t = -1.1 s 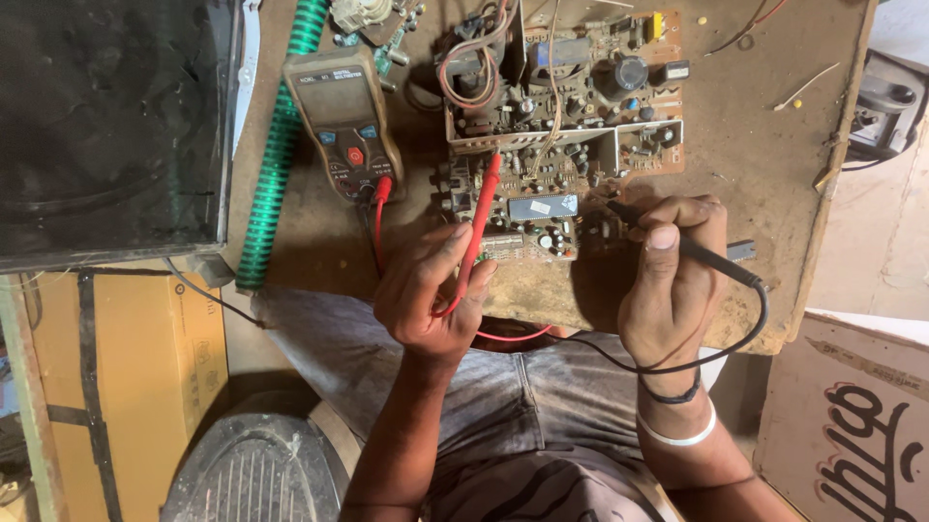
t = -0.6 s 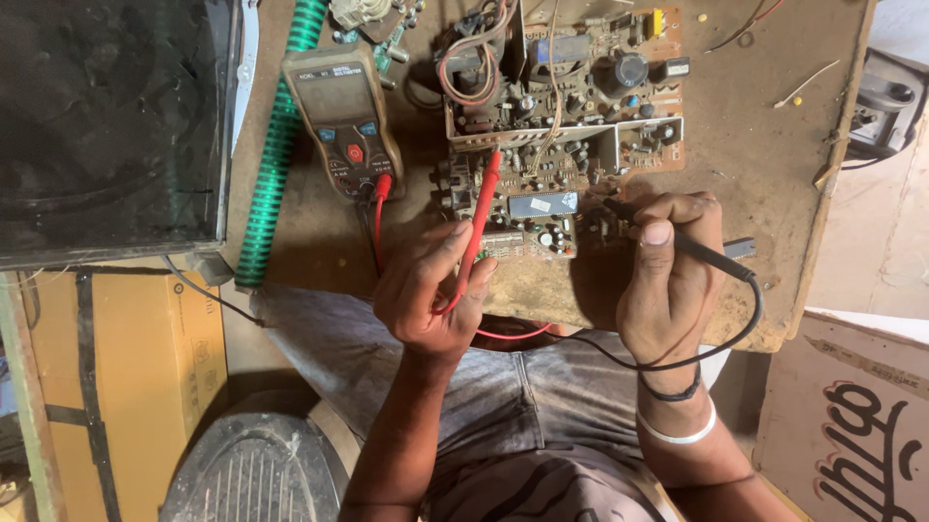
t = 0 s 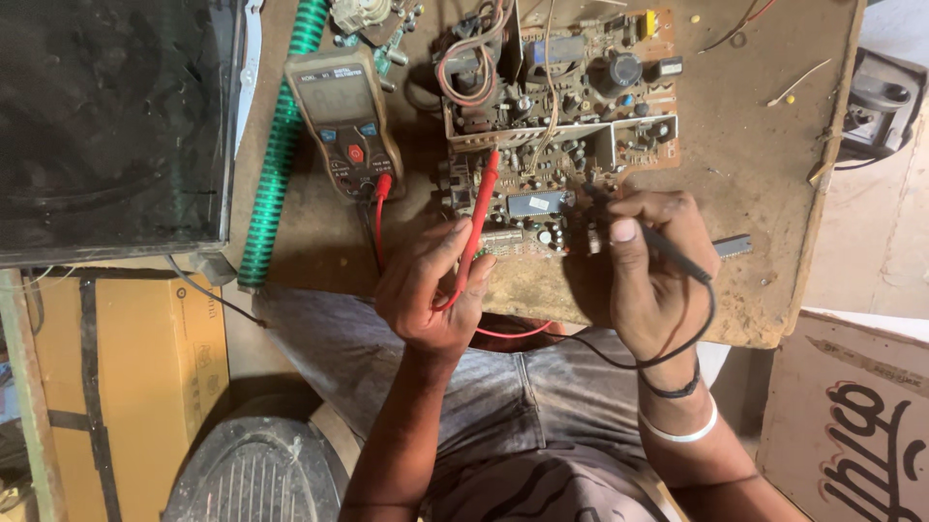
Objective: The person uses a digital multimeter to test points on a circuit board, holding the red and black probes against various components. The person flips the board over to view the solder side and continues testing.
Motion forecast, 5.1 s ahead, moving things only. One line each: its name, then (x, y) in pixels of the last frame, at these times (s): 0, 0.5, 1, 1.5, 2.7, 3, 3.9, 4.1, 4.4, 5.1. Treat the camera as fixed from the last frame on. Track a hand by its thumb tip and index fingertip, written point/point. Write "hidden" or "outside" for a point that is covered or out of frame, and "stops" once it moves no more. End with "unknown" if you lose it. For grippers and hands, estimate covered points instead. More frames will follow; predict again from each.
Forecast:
black multimeter probe: (652, 236) (664, 238) (658, 239) (656, 235) (671, 241) (674, 245) (798, 257) (800, 213) (752, 250) (693, 250)
right hand: (621, 219)/(624, 217) (638, 216)/(632, 217) (635, 214)/(630, 216) (630, 213)/(624, 214) (650, 217)/(644, 215) (654, 217)/(643, 224) (831, 273)/(802, 223) (808, 239)/(815, 169) (734, 214)/(749, 199) (658, 231)/(680, 202)

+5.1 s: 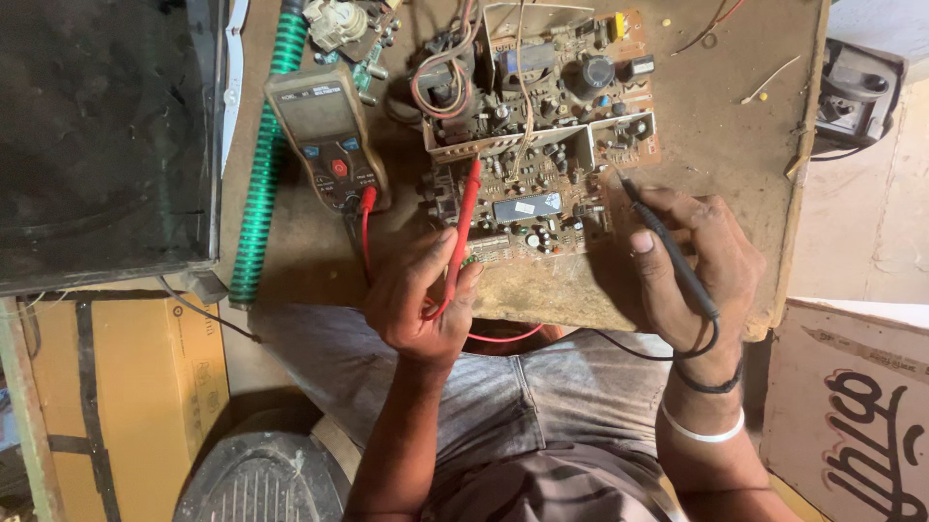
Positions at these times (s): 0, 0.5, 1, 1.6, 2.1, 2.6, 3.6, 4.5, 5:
red multimeter probe: (464, 223) (464, 222) (466, 221) (467, 224) (467, 224) (426, 258) (389, 221) (474, 180) (537, 223)
black multimeter probe: (671, 246) (696, 271) (695, 271) (684, 252) (596, 253) (518, 251) hidden hidden hidden
large circuit board: (537, 138) (537, 138) (537, 138) (537, 138) (537, 138) (530, 147) (674, 214) (675, 220) (654, 216)
left hand: (485, 258)/(447, 234) (485, 257)/(448, 233) (486, 259)/(448, 235) (484, 256)/(449, 234) (479, 252)/(460, 230) (415, 302)/(400, 272) (394, 312)/(361, 261) (405, 235)/(423, 183) (451, 254)/(481, 208)
right hand: (635, 229)/(655, 201) (667, 251)/(661, 235) (665, 250)/(657, 234) (656, 233)/(670, 203) (550, 287)/(560, 250) (488, 274)/(488, 242) (843, 220)/(823, 204) outside/(862, 161) (872, 197)/(798, 156)

